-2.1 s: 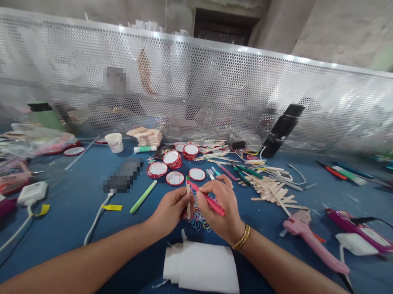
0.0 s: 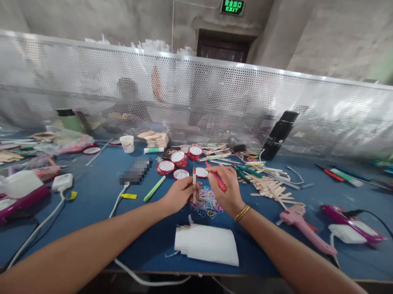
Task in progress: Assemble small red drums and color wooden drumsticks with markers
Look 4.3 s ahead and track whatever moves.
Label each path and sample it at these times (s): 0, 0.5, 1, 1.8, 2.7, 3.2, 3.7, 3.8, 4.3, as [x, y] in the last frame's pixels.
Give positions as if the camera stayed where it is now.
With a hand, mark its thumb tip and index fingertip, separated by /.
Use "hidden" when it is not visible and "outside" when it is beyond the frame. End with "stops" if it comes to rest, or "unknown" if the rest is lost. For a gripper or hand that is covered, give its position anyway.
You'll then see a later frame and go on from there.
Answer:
pink marker: [217, 177] [216, 187] [217, 183] [214, 181] [216, 182] [210, 188] stops
wooden stick with green tip: [194, 185] [196, 178] [204, 185] [194, 187] stops
right hand: [211, 175]/[205, 173] [208, 183]/[203, 180] [209, 180]/[205, 177] [206, 177]/[203, 176] [209, 178]/[208, 175] [205, 184]/[205, 186] stops

